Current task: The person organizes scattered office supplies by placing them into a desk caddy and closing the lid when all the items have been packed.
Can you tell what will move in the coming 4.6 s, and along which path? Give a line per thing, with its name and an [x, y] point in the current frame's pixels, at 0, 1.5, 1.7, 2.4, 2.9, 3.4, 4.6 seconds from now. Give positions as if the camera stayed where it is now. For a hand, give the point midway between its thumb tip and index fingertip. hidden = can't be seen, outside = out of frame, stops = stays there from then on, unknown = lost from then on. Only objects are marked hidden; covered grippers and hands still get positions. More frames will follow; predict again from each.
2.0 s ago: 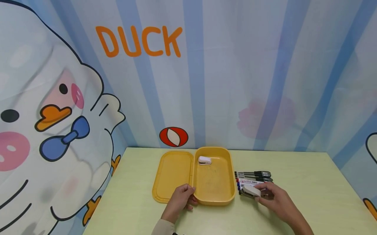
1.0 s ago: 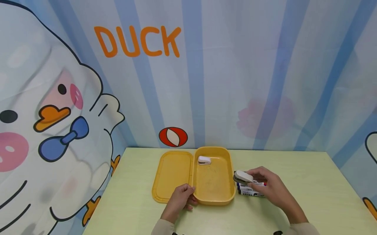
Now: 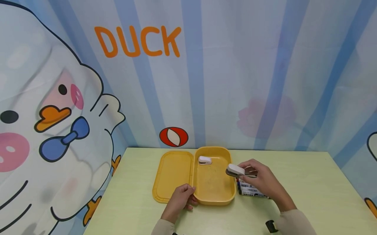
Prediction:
white and gray mini stapler: [236, 171] [224, 161] [222, 159] [220, 158] [217, 157] [218, 159] [219, 161]
right hand: [234, 168] [223, 158] [221, 157] [219, 156] [216, 155] stops

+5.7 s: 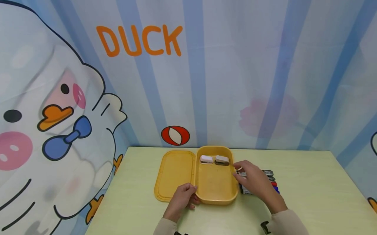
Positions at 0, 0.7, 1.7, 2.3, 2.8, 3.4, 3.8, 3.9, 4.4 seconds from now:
right hand: [229, 166] [244, 178] [254, 185] [257, 187] [258, 187] [260, 187] stops

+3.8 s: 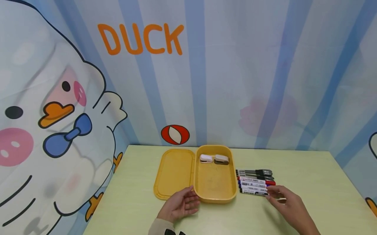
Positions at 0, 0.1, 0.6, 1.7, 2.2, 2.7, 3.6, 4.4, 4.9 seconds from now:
left hand: [194, 184] [194, 184] [194, 184] [193, 177] [199, 175] [199, 175] unknown

